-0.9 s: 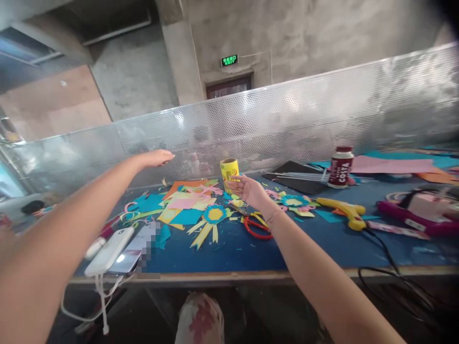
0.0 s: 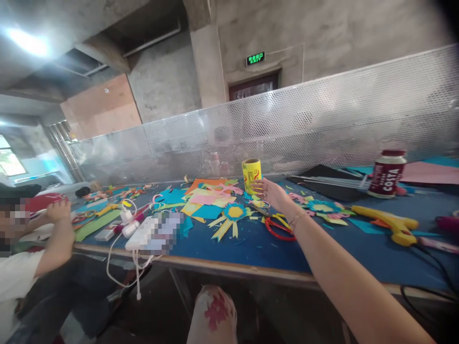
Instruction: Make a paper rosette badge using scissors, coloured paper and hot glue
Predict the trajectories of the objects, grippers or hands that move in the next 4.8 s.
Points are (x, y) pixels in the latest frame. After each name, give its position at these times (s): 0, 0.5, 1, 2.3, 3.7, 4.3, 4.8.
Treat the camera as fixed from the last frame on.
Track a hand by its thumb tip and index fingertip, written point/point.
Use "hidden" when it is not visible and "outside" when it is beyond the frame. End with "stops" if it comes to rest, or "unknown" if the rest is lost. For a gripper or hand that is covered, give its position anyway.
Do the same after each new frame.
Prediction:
right hand: (261, 180)/(254, 182) (269, 176)/(258, 179) (262, 181)/(254, 182) (248, 190)/(248, 192) (249, 193)/(247, 195) (243, 195)/(240, 201) (261, 184)/(259, 187)

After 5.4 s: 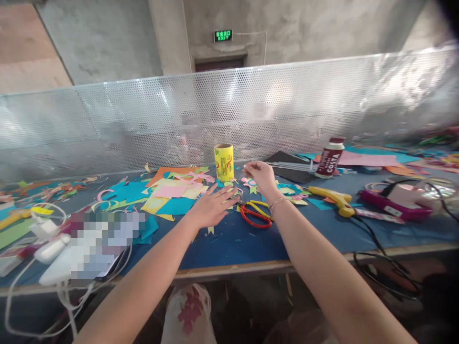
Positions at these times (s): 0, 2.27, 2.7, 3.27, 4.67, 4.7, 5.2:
blue and yellow paper rosette: (212, 210) (212, 210) (212, 210) (212, 210) (208, 197) stops

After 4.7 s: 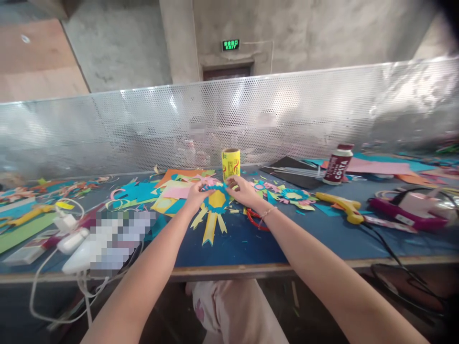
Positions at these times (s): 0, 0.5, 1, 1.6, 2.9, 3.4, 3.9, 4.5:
blue and yellow paper rosette: (217, 200) (217, 199) (213, 199) (214, 198) (221, 199) (231, 209) stops
yellow hot glue gun: (343, 204) (343, 204) (343, 204) (343, 204) (343, 204) (338, 204) (329, 189) (257, 199)
left hand: (216, 190)/(209, 186) (214, 191)/(207, 184) (212, 190)/(205, 180) (219, 190)/(216, 182) (229, 201)/(230, 197) (238, 212)/(231, 210) (232, 207)/(229, 211) (230, 208)/(228, 213)
right hand: (226, 190)/(224, 184) (239, 183)/(237, 183) (254, 184)/(252, 179) (225, 190)/(223, 185) (243, 190)/(237, 191) (333, 200)/(338, 203) (323, 201)/(323, 201) (259, 210)/(268, 207)

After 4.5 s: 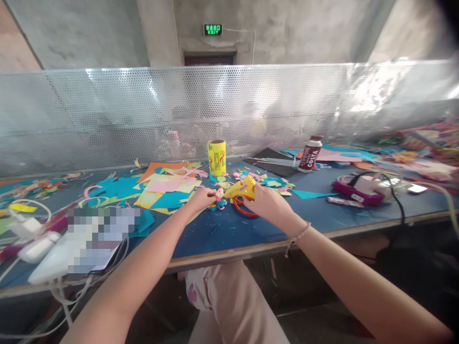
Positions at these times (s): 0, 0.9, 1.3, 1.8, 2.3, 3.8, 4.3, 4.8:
yellow hot glue gun: (243, 188) (233, 192) (232, 194) (233, 193) (233, 192) (243, 190) (237, 192) (232, 193)
right hand: (245, 198)/(253, 195) (238, 200)/(244, 195) (238, 201)/(242, 199) (240, 200)/(243, 200) (241, 201)/(243, 201) (246, 199)/(254, 197) (241, 200)/(248, 196) (239, 202)/(242, 199)

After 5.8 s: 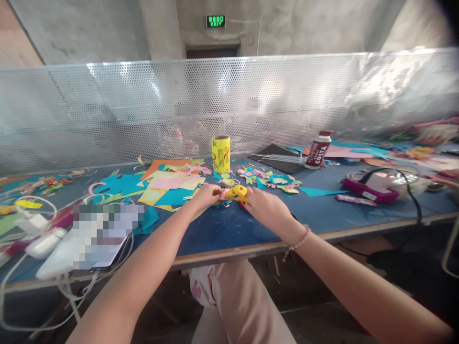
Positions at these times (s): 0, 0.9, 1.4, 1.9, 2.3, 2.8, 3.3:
blue and yellow paper rosette: (219, 199) (222, 197) (215, 193) (201, 174) (207, 178) (207, 181) (208, 184)
yellow hot glue gun: (238, 193) (326, 172) (331, 178) (336, 183) stops
left hand: (221, 196)/(223, 200) (223, 204)/(225, 197) (216, 198)/(219, 190) (189, 166)/(193, 165) (204, 168)/(202, 167) (207, 170)/(201, 166) (206, 172)/(204, 167)
right hand: (247, 201)/(248, 197) (319, 172)/(322, 180) unknown

